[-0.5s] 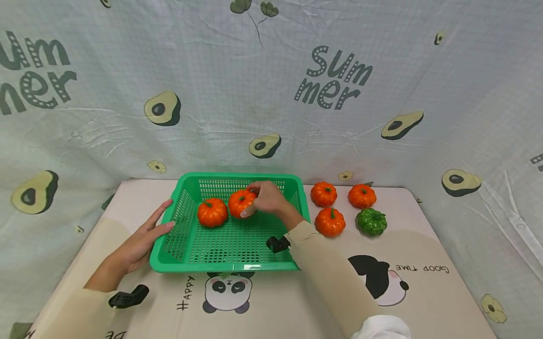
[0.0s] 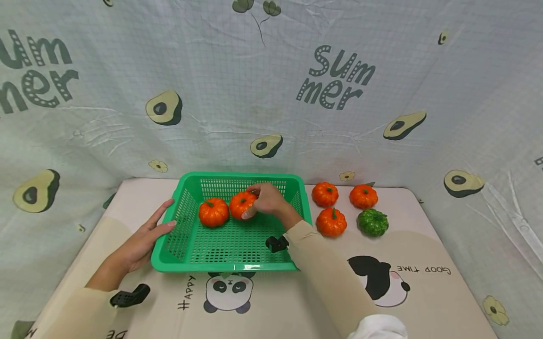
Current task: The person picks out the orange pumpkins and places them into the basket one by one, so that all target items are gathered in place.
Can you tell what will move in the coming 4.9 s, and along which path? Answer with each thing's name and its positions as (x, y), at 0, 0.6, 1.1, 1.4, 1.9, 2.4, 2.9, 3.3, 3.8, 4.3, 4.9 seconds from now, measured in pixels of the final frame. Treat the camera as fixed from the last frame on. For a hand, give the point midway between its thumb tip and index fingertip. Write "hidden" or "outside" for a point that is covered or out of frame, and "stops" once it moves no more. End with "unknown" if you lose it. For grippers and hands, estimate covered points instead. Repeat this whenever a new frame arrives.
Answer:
right hand: (240, 204) (240, 208) (240, 208) (241, 206) (252, 196) (271, 189) (303, 191) (326, 201) (330, 215) (328, 219) (328, 220)

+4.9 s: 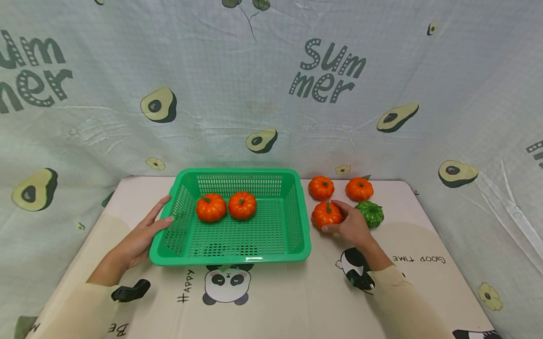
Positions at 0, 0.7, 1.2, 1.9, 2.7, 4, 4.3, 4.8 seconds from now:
orange toy pumpkin: (327, 216) (327, 214) (327, 211) (327, 208) (319, 205) (294, 198) (288, 197) (280, 195)
right hand: (324, 213) (325, 212) (325, 209) (326, 206) (319, 203) (293, 197) (287, 196) (279, 195)

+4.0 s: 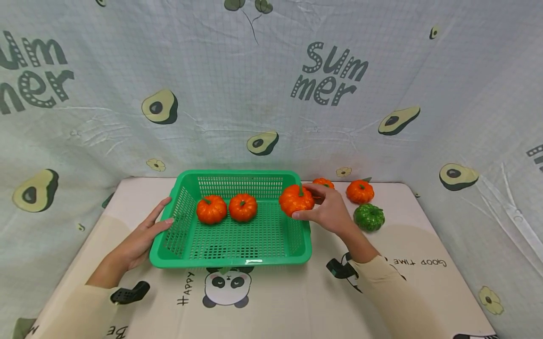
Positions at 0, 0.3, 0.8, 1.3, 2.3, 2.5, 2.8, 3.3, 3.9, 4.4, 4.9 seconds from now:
orange toy pumpkin: (296, 202) (291, 200) (284, 198) (280, 196) (275, 200) (273, 202) (272, 203) (271, 207) stops
right hand: (294, 199) (288, 199) (280, 197) (277, 195) (270, 200) (268, 201) (268, 203) (267, 206) stops

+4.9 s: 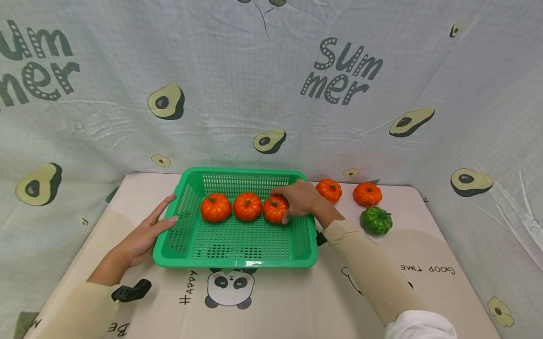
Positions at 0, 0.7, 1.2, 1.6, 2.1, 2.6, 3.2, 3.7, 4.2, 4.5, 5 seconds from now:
right hand: (272, 208) (273, 208) (277, 189) (304, 174) (325, 177) (327, 187) (324, 188) (325, 185) (326, 185) (323, 183) (316, 183)

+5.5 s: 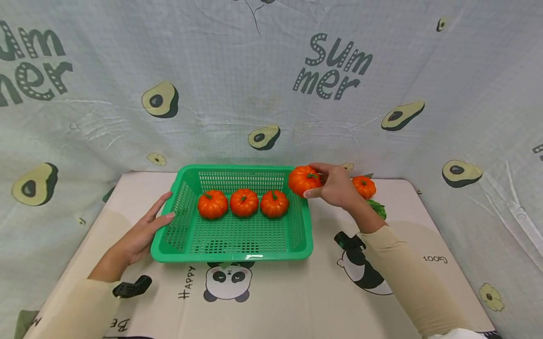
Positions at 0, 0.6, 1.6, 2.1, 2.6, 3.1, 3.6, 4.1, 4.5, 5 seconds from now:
orange toy pumpkin: (305, 182) (290, 186) (264, 198) (251, 203) (242, 209) (234, 215) (231, 217) (226, 221) (224, 224) (223, 228)
right hand: (302, 179) (287, 184) (261, 196) (250, 202) (238, 210) (231, 213) (228, 217) (222, 221) (221, 223) (220, 226)

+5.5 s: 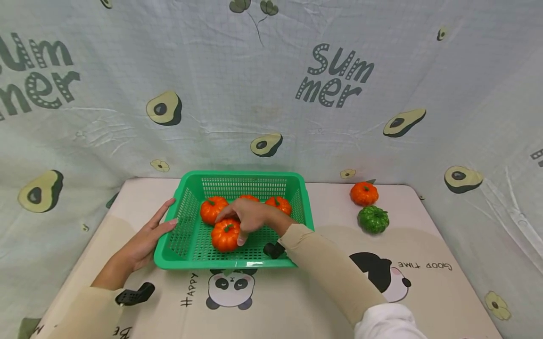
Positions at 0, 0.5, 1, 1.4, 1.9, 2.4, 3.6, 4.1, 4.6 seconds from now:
right hand: (223, 234) (224, 238) (224, 239) (223, 241) (223, 240) (226, 231) (319, 177) (350, 176) (364, 179)

